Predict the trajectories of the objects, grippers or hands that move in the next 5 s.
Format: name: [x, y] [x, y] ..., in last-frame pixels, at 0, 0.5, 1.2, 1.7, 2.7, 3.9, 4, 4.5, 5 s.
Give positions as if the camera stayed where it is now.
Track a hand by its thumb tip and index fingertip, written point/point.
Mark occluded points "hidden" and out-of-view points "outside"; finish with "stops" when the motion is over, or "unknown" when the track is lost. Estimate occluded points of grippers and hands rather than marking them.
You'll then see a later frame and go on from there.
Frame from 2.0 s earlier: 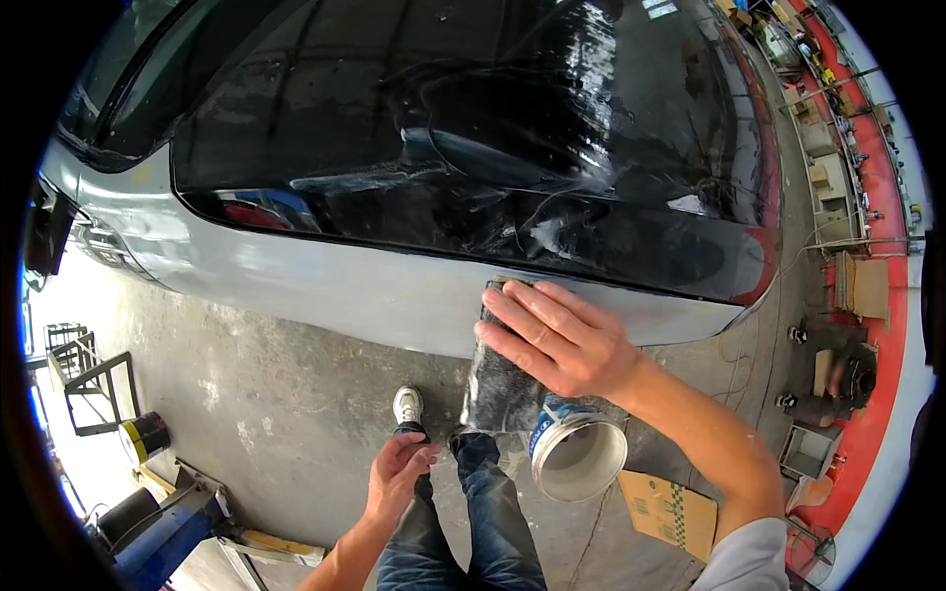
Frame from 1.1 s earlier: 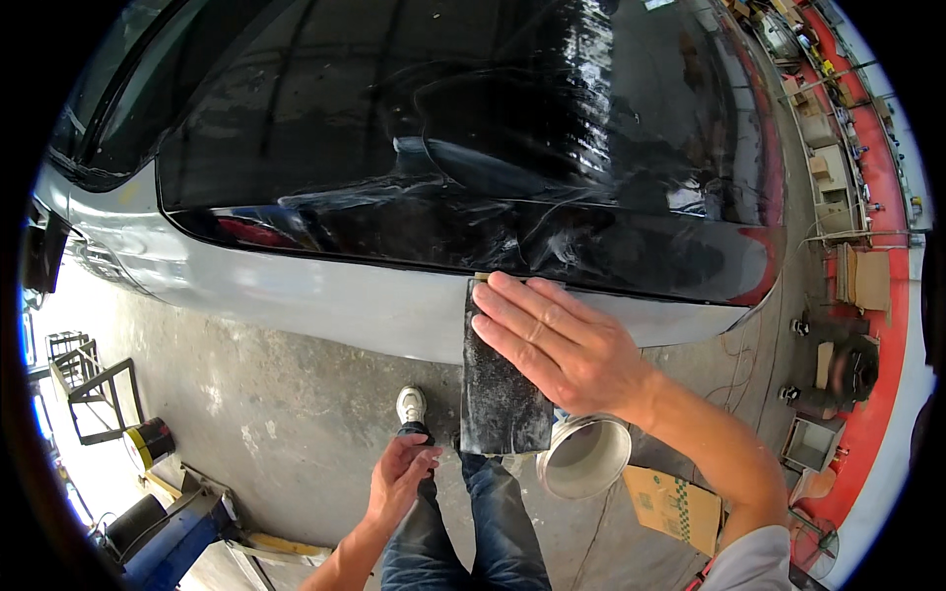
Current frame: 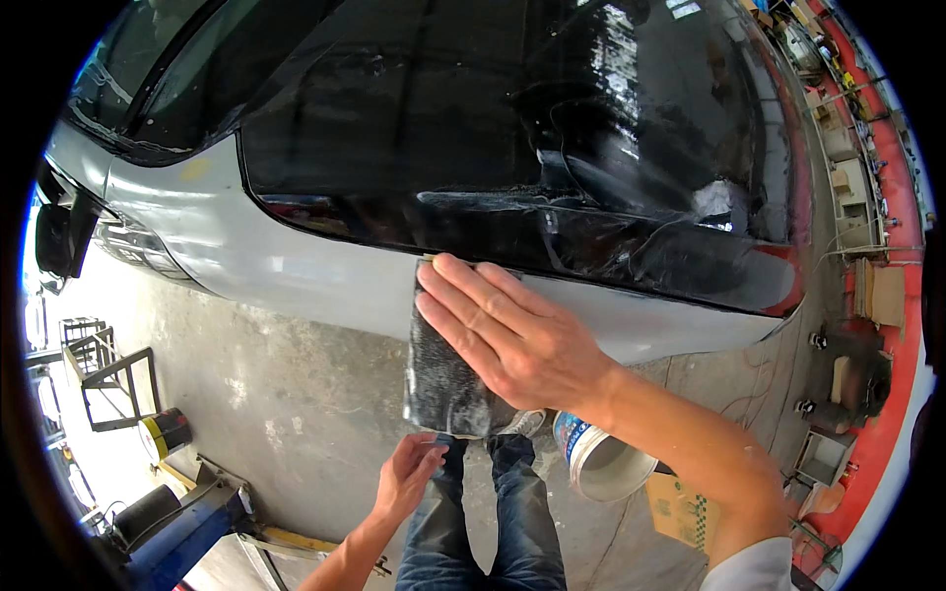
dark sandpaper sheet: [451, 358] [437, 356] [590, 455] [586, 468] [636, 432] [724, 338] [725, 335] [738, 331] [730, 341]
left hand: [434, 453]/[432, 439] [405, 453]/[406, 441] [437, 375]/[475, 349] [664, 315]/[710, 306] [660, 321]/[703, 309] [759, 269]/[777, 258] stops
right hand: [464, 347]/[427, 293] [458, 341]/[422, 290] [580, 446]/[588, 419] [587, 463]/[590, 458] [658, 429]/[644, 413] [743, 313]/[722, 318] [740, 311]/[719, 320] [741, 308]/[728, 322] [732, 313]/[720, 322]

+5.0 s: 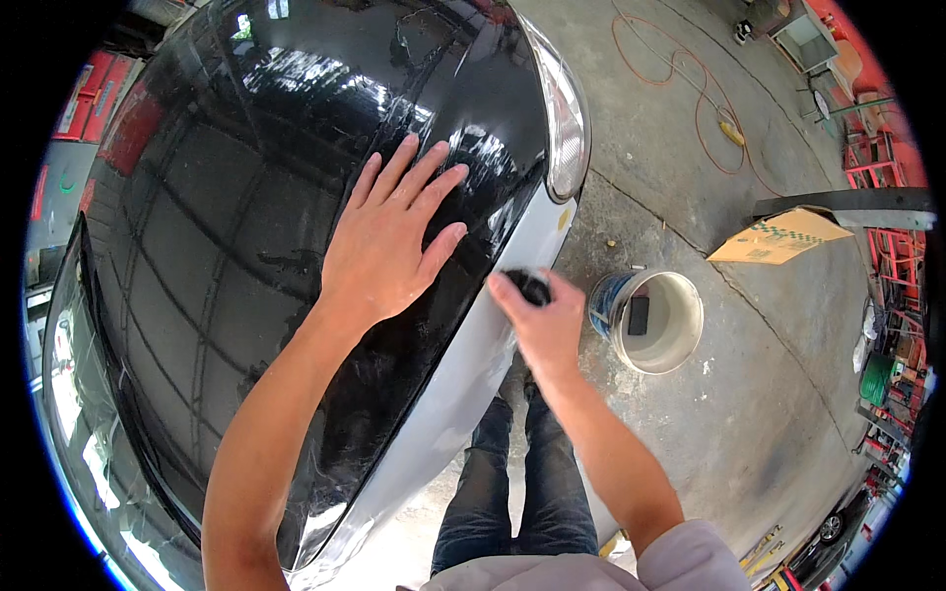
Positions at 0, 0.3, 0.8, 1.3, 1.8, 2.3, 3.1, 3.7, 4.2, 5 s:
dark sandpaper sheet: [528, 290] [525, 290] [527, 307] [544, 345] [558, 341] [541, 335] [533, 295] [528, 268] [520, 262] [518, 257]
right hand: [489, 284]/[501, 288] [493, 272]/[499, 278] [486, 310]/[506, 301] [501, 288]/[510, 301] [503, 276]/[519, 295] [514, 262]/[526, 284] [526, 220]/[537, 240] [545, 199]/[539, 205] [538, 188]/[540, 197] [540, 184]/[543, 192]

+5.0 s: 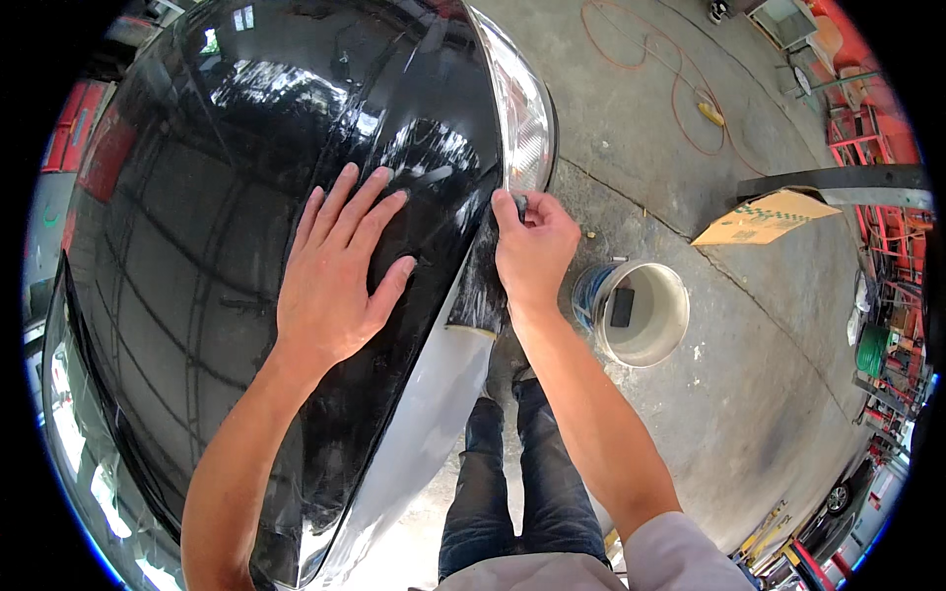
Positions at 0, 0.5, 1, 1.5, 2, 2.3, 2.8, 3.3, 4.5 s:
dark sandpaper sheet: [480, 273] [483, 280] [477, 291] [475, 296] [466, 341] [460, 346] [487, 279] [484, 267] [465, 326]
right hand: [498, 194]/[504, 201] [500, 197]/[504, 210] [493, 200]/[497, 210] [492, 210]/[497, 219] [471, 252]/[476, 260] [468, 255]/[473, 263] [500, 194]/[503, 201] [503, 192]/[506, 200] [476, 239]/[481, 248]

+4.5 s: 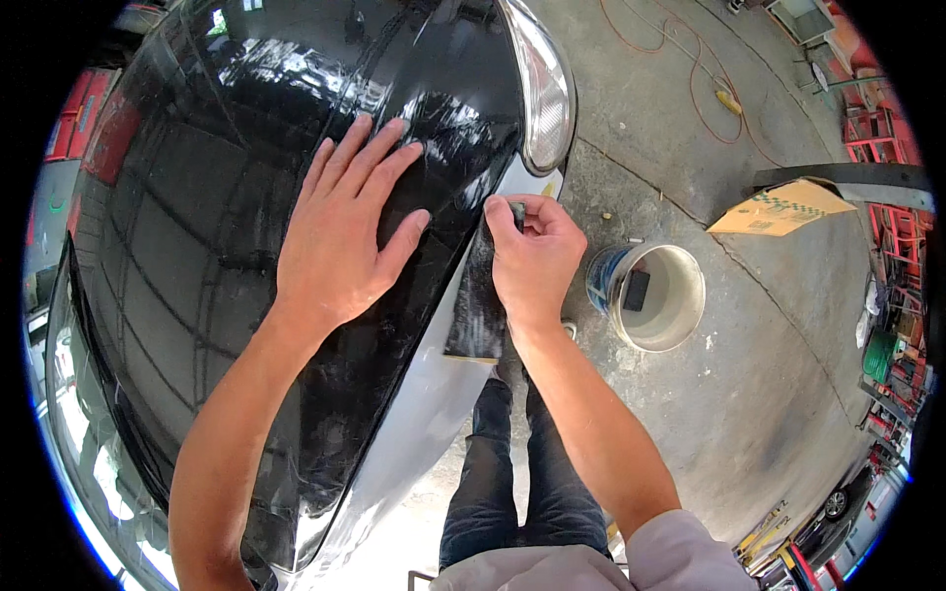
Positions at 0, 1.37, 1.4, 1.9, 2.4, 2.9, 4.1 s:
dark sandpaper sheet: [477, 295] [538, 381] [547, 378] [538, 375] [462, 297] [457, 235] [489, 222]
left hand: [409, 213]/[411, 144] [515, 400]/[514, 384] [519, 392]/[526, 387] [524, 373]/[521, 356] [416, 154]/[413, 95] stops
right hand: [492, 204]/[496, 214] [568, 307]/[547, 301] [568, 304]/[547, 293] [534, 390]/[502, 366] [463, 316]/[468, 252] [456, 273]/[485, 191] [461, 264]/[530, 193]

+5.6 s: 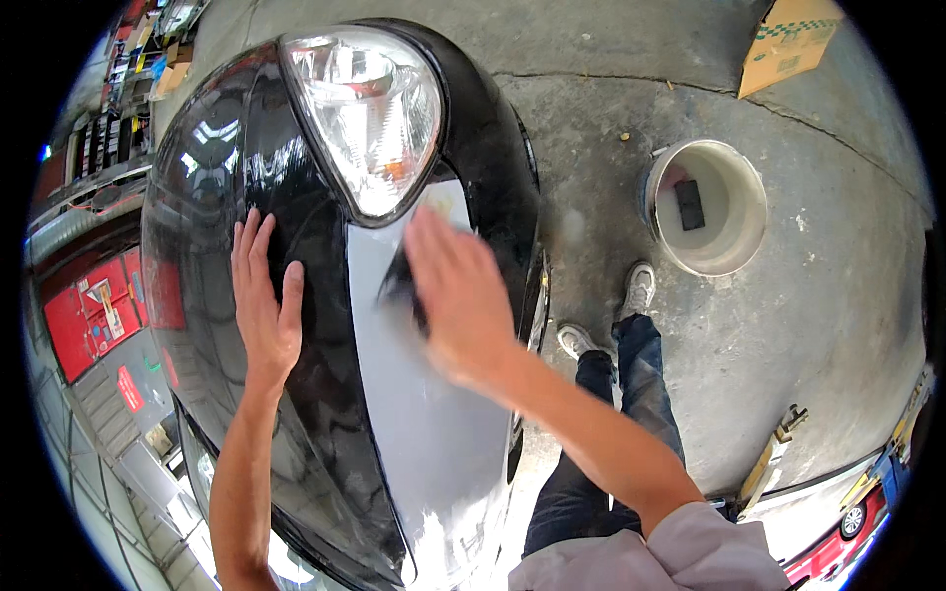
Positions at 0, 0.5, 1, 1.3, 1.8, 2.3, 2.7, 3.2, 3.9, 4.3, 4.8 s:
dark sandpaper sheet: [409, 285] [418, 243] [408, 314] [403, 308] [392, 290] [403, 269] [412, 309] [406, 255] [393, 255] [391, 327] [396, 339]
right hand: [426, 297]/[418, 224] [405, 286]/[441, 200] [403, 352]/[420, 262] [405, 346]/[421, 259] [405, 315]/[419, 237] [401, 318]/[425, 225] [412, 339]/[427, 260] [398, 292]/[429, 208] [399, 295]/[420, 202] [403, 357]/[407, 267] [404, 374]/[406, 282]

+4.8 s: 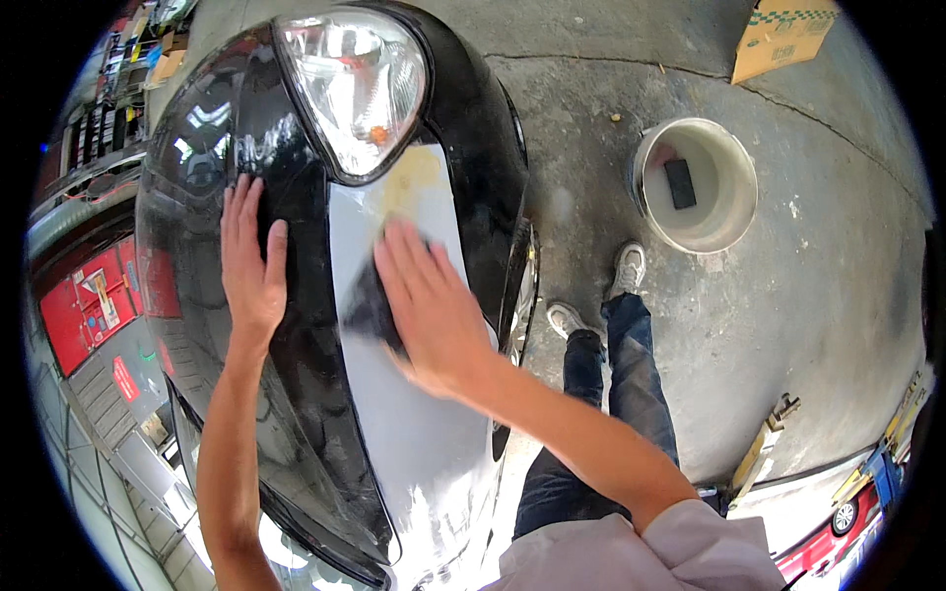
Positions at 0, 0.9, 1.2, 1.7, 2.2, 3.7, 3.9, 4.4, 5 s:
dark sandpaper sheet: [377, 300] [514, 282] [442, 283] [388, 292] [380, 259] [392, 207] [394, 214] [399, 231] [382, 247]
left hand: [277, 223]/[256, 182] [452, 312]/[460, 315] [432, 309]/[422, 295] [274, 253]/[256, 213] [281, 259]/[258, 218] stops
right hand: [385, 337]/[387, 242] [526, 291]/[511, 269] [497, 327]/[549, 242] [402, 329]/[395, 256] [378, 299]/[400, 203] [396, 275]/[402, 190] [395, 272]/[406, 185] [413, 262]/[408, 178] [401, 263]/[405, 178]

